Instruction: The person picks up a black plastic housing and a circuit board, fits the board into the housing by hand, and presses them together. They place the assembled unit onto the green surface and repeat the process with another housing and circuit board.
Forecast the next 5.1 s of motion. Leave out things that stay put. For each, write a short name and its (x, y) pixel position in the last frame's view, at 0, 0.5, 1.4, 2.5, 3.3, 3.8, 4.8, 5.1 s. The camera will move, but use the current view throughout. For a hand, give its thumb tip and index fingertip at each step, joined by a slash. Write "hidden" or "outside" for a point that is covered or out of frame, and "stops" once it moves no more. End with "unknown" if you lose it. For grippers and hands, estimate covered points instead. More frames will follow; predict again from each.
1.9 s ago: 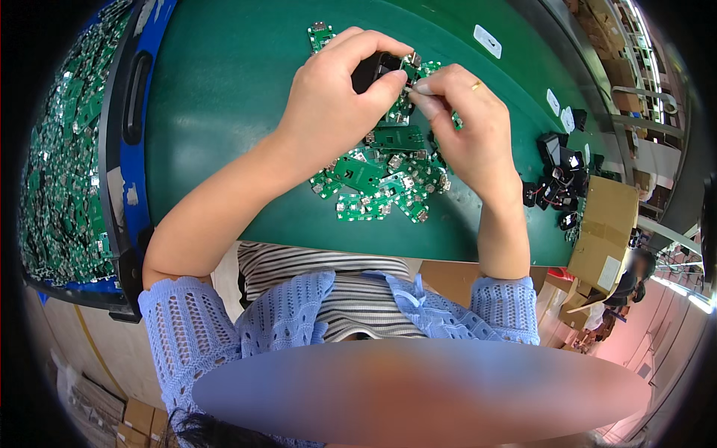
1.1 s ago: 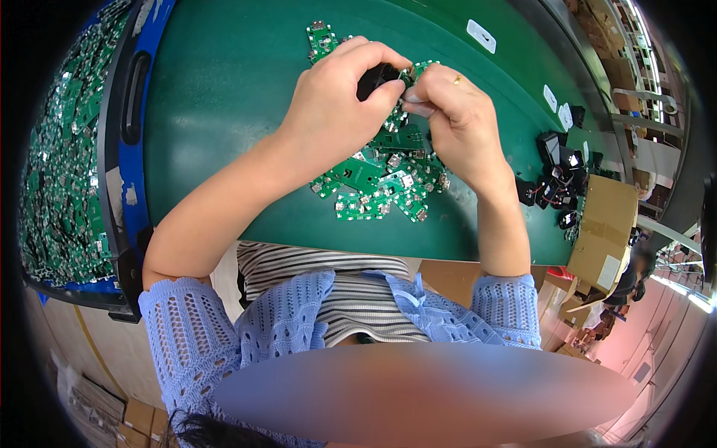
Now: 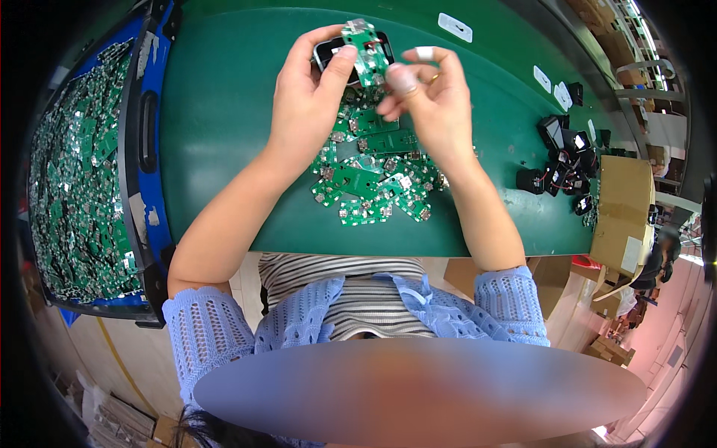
black plastic housing: (350, 56) (376, 73) (377, 94) (381, 61) outside stops
green circuit board: (366, 53) (384, 83) (378, 112) (381, 61) outside outside stops
black plastic housing: (552, 130) (552, 130) (552, 130) (552, 130) (543, 124) (430, 98) (363, 80) (379, 99)
green circuit board: hidden hidden hidden hidden (432, 156) (440, 153) (457, 146) (458, 120)
left hand: (351, 46)/(349, 34) (367, 83)/(382, 45) (384, 101)/(389, 76) (383, 59)/(383, 41) outside (418, 95)/(420, 76) (354, 67)/(362, 65) (372, 85)/(379, 81)
right hand: (389, 68)/(407, 56) (400, 86)/(415, 68) (408, 118)/(397, 100) (398, 81)/(410, 54) (534, 129)/(548, 120) (451, 116)/(479, 89) (471, 158)/(478, 139) (488, 137)/(489, 128)

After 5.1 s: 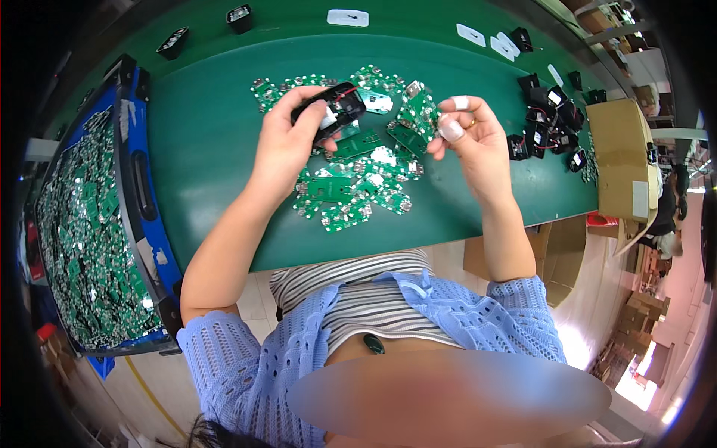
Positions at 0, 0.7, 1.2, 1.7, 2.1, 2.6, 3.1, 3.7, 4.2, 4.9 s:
black plastic housing: (329, 111) (324, 115) (323, 120) (302, 101) (297, 109) (295, 100) (300, 105) (302, 106) (302, 106) (306, 113)
green circuit board: (421, 109) (364, 101) (358, 112) (346, 107) (350, 114) (342, 98) (347, 100) (350, 104) stops
left hand: (323, 100)/(331, 94) (326, 101)/(334, 92) (345, 104)/(339, 98) (327, 95)/(333, 77) (331, 97)/(328, 89) (330, 105)/(320, 76) (322, 109)/(323, 72) (327, 112)/(329, 75) (331, 112)/(332, 76) (333, 114)/(334, 82)
right hand: (446, 116)/(446, 107) (389, 100)/(396, 96) (369, 104)/(372, 84) (356, 93)/(361, 87) (346, 101)/(350, 88) (357, 100)/(361, 91) (356, 106)/(355, 96) (358, 115)/(351, 102) (359, 109)/(360, 99) (361, 108)/(364, 105)

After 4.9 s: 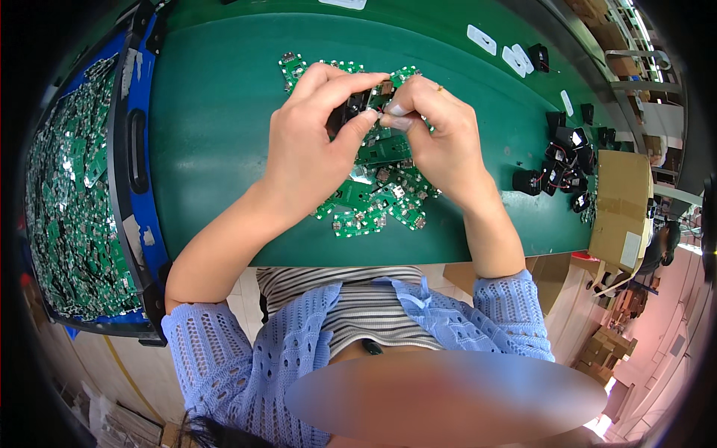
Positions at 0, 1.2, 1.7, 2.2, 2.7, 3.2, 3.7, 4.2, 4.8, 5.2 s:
black plastic housing: (353, 111) (344, 75) (364, 87) (365, 99) (380, 90) (379, 96) (382, 61) outside outside outside
green circuit board: (382, 105) (367, 79) (381, 93) (380, 107) (383, 99) (380, 95) (376, 61) outside outside outside
black plastic housing: (539, 57) (539, 57) (539, 57) (539, 57) (539, 57) (539, 57) (539, 57) (520, 32) (473, 23) (407, 40)
left hand: (371, 113)/(381, 79) (365, 85)/(367, 54) (364, 86)/(370, 64) (372, 100)/(372, 84) (374, 91)/(370, 74) (372, 103)/(367, 85) (387, 56)/(393, 35) outside (462, 6)/(449, 1) (388, 39)/(370, 25)
right hand: (399, 112)/(406, 112) (389, 89)/(402, 79) (407, 103)/(417, 76) (386, 124)/(389, 113) (396, 110)/(402, 101) (398, 118)/(389, 103) (385, 82)/(387, 43) (504, 21)/(542, 21) (472, 31)/outside (460, 71)/(454, 52)

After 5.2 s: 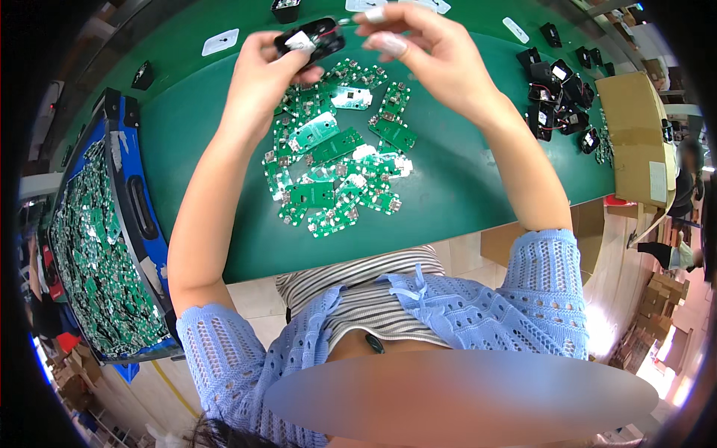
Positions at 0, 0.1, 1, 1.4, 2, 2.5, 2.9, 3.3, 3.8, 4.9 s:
black plastic housing: (309, 43) (288, 68) (288, 113) (286, 117) (296, 125) (268, 110) (280, 118) (278, 111) (275, 114) (289, 123)
green circuit board: (393, 103) (393, 103) (321, 88) (316, 95) (327, 112) (312, 103) (318, 119) (312, 102) (312, 101) (323, 106)
left hand: (306, 47)/(294, 40) (288, 73)/(282, 59) (298, 95)/(295, 91) (298, 96)/(296, 93) (321, 103)/(312, 101) (306, 105)/(303, 92) (310, 110)/(308, 104) (305, 109)/(292, 80) (304, 113)/(290, 79) (314, 124)/(306, 95)
right hand: (376, 46)/(365, 32) (403, 83)/(384, 72) (352, 91)/(354, 63) (344, 97)/(347, 71) (331, 102)/(326, 84) (335, 100)/(334, 93) (325, 104)/(326, 92) (339, 107)/(341, 98) (339, 110)/(330, 100) (341, 117)/(358, 99)

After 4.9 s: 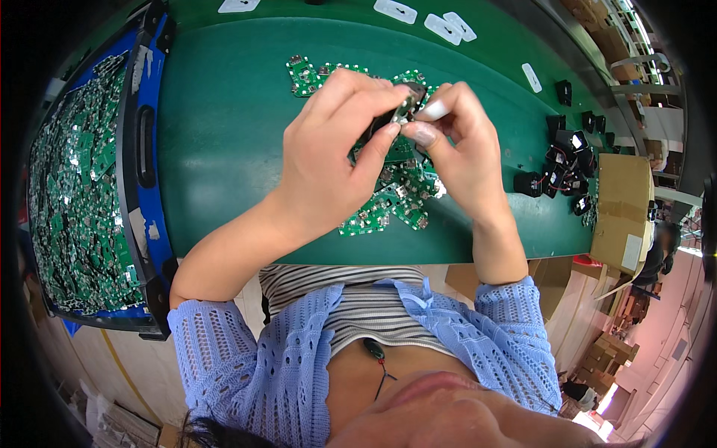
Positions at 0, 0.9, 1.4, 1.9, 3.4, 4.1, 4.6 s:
black plastic housing: (383, 115) (374, 99) (375, 91) (376, 99) (423, 13) stops
green circuit board: (404, 110) (377, 115) (387, 102) (381, 99) (426, 8) stops
black plastic housing: (528, 184) (528, 184) (528, 184) (528, 184) (527, 192) (432, 118) (347, 76)
green circuit board: hidden hidden hidden hidden hidden (451, 158) (433, 146)
left hand: (391, 124)/(402, 94) (375, 96)/(377, 79) (369, 91)/(376, 74) (372, 99)/(371, 79) (511, 89)/(509, 64) (410, 96)/(406, 87) (350, 67)/(354, 72)
right hand: (407, 125)/(431, 115) (412, 121)/(423, 91) (408, 112)/(414, 102) (396, 114)/(399, 98) (507, 198)/(525, 167) (456, 116)/(466, 110) (451, 165)/(459, 155)

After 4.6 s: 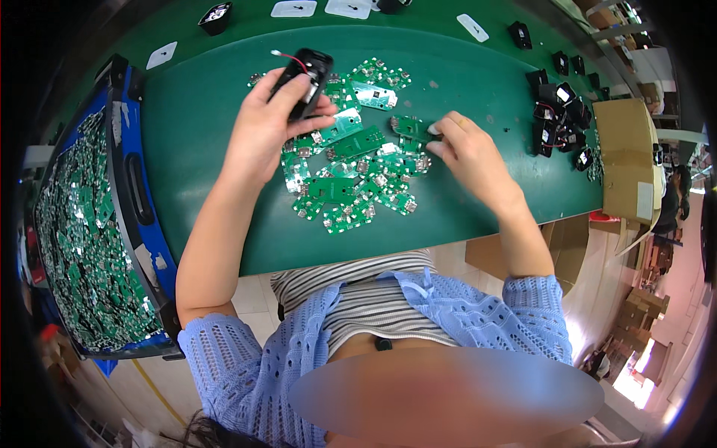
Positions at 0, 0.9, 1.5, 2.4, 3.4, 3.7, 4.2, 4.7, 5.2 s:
black plastic housing: (300, 83) (313, 108) (333, 105) (331, 97) (326, 107) (315, 106) (317, 103) (319, 109) (338, 119)
green circuit board: (412, 129) (343, 95) (344, 103) (344, 104) (351, 103) (343, 98) (343, 98) (348, 99) (359, 103)
left hand: (305, 74)/(313, 76) (330, 98)/(329, 88) (340, 90)/(339, 82) (343, 104)/(343, 91) (348, 106)/(343, 84) (336, 102)/(326, 76) (335, 107)/(324, 82) (339, 112)/(334, 83) (345, 118)/(351, 90)
right hand: (434, 144)/(440, 133) (371, 110)/(374, 119) (371, 113)/(374, 119) (362, 100)/(369, 90) (364, 99)/(367, 92) (366, 98)/(372, 90) (363, 105)/(367, 96) (371, 112)/(365, 99) (367, 109)/(381, 101)

